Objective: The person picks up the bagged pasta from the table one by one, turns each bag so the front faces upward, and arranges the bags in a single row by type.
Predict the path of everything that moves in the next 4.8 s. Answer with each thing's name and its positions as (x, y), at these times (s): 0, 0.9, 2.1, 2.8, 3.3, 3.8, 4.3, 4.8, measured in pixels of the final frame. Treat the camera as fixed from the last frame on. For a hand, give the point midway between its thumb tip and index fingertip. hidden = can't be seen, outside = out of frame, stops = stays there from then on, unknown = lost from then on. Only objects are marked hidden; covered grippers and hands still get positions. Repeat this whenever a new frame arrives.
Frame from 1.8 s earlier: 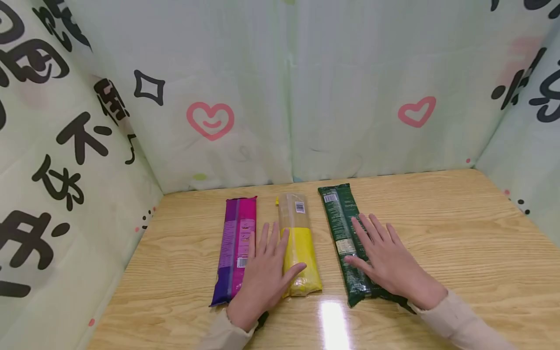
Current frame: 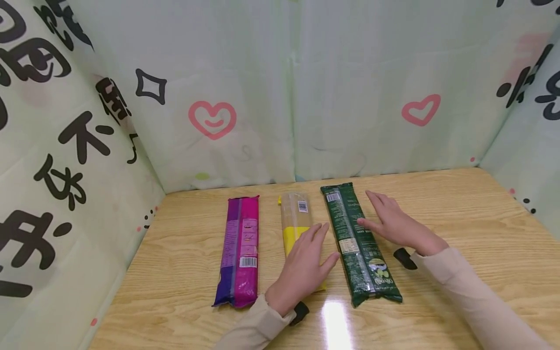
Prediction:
green pasta bag with red label: (356, 242) (356, 242) (356, 242) (356, 241) (357, 241) (358, 239) (360, 234) (361, 231)
left hand: (340, 236) (351, 232) (350, 237) (351, 238) (351, 236) (351, 234) (353, 229) (353, 227)

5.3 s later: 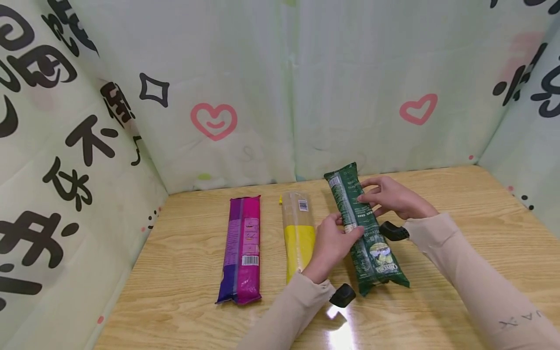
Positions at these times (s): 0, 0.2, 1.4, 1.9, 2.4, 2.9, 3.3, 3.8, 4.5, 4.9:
green pasta bag with red label: (362, 226) (361, 224) (358, 219) (356, 219) (354, 217) (357, 217) (359, 218) (360, 219) stops

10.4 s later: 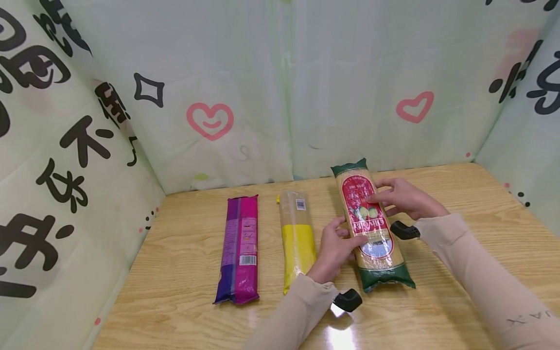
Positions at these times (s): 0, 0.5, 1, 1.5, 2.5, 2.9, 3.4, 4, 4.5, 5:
green pasta bag with red label: (368, 223) (372, 225) (375, 229) stops
left hand: (364, 224) (367, 225) (372, 229) (375, 232) (359, 226) (347, 219) (332, 214) (307, 212) (295, 213) (291, 218)
right hand: (373, 191) (376, 194) (378, 200) (378, 203) (375, 193) (366, 190) (351, 191) (339, 199) (329, 205) (323, 211)

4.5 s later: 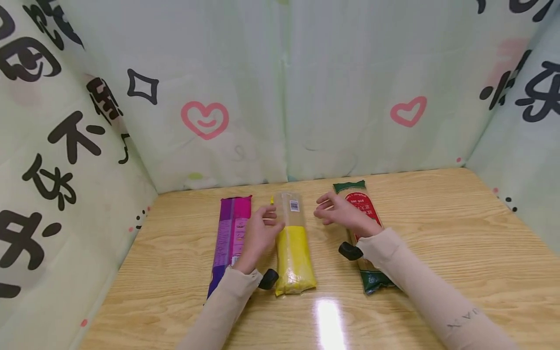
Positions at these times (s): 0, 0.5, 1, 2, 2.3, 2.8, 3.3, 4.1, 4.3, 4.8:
left hand: (289, 214) (285, 219) (284, 221) (286, 224) (286, 224) (287, 222) (291, 219) (300, 218) stops
right hand: (323, 207) (316, 212) (313, 215) (306, 220) (305, 220) (307, 217) (309, 212) (308, 209) stops

